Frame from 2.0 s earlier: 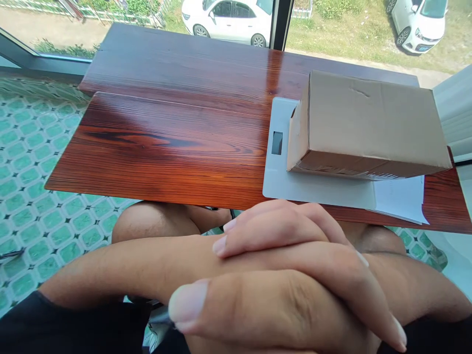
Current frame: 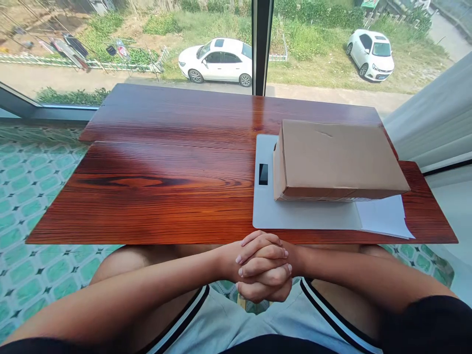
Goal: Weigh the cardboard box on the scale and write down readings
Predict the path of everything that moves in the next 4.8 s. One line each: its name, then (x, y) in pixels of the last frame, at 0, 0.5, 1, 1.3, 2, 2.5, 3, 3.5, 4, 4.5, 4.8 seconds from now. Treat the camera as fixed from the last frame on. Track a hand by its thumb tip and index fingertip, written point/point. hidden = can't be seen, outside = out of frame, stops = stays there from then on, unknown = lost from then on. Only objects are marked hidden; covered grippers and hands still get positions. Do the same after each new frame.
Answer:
right hand: (287, 240)/(288, 247) (287, 247)/(292, 257) (286, 242)/(291, 252) (283, 238)/(291, 247) (282, 240)/(286, 248) (282, 238)/(283, 243) (280, 237)/(272, 240) (283, 239)/(282, 244) (281, 242)/(278, 246) stops

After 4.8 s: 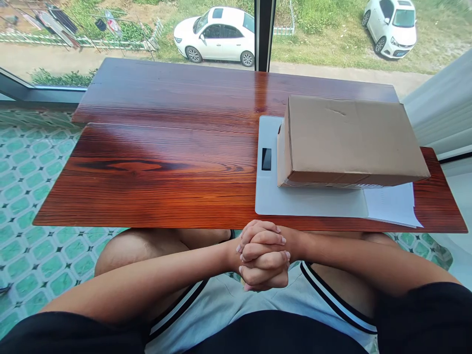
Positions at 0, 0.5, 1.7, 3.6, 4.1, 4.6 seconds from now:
left hand: (237, 239)/(240, 256) (236, 233)/(241, 249) (237, 233)/(240, 247) (243, 229)/(247, 249) (239, 232)/(244, 248) (239, 229)/(242, 248)

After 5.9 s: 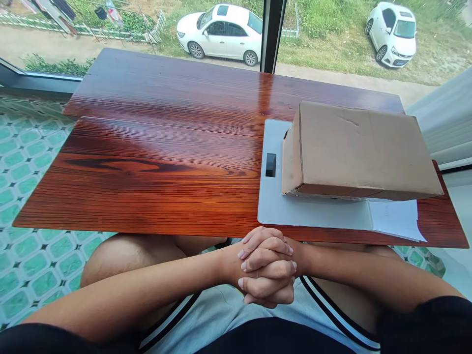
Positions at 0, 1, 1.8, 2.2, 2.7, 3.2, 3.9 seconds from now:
left hand: (237, 245)/(240, 257) (252, 232)/(248, 267) (240, 243)/(241, 262) (241, 244)/(244, 266) (241, 248)/(246, 247) (241, 251)/(237, 253) (241, 248)/(239, 254)
right hand: (290, 242)/(287, 249) (287, 239)/(286, 246) (288, 239)/(285, 244) (289, 242)/(285, 248) (284, 244)/(283, 245) (283, 247)/(284, 248) (282, 247)/(276, 248)

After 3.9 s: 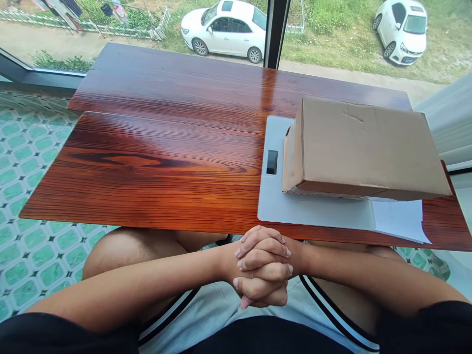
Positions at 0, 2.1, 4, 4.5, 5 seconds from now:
right hand: (282, 245)/(276, 245) (283, 245)/(277, 242) (275, 223)/(265, 222) unknown

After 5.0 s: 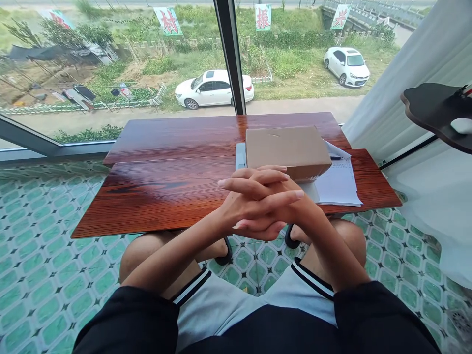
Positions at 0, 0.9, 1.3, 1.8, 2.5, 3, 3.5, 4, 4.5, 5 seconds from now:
brown cardboard box: (286, 153) (286, 153) (286, 156) (283, 155) (283, 155) (280, 150) (259, 143) (230, 137) (230, 129) (250, 107)
left hand: (282, 192)/(286, 174) (257, 161)/(243, 131) (268, 176)/(248, 141) (269, 173)/(251, 144) (268, 171)/(249, 144) (265, 169)/(247, 139) (233, 151)/(224, 129) (196, 137)/(191, 118) (200, 137)/(189, 114) (222, 114)/(214, 94)
right hand: (235, 202)/(239, 187) (347, 137)/(346, 119) (334, 140)/(327, 152) (323, 141)/(319, 160) (324, 141)/(318, 159) (319, 134)/(315, 155) (296, 136)/(296, 153) (256, 145)/(272, 152) (258, 157)/(270, 139) (273, 132)/(282, 114)

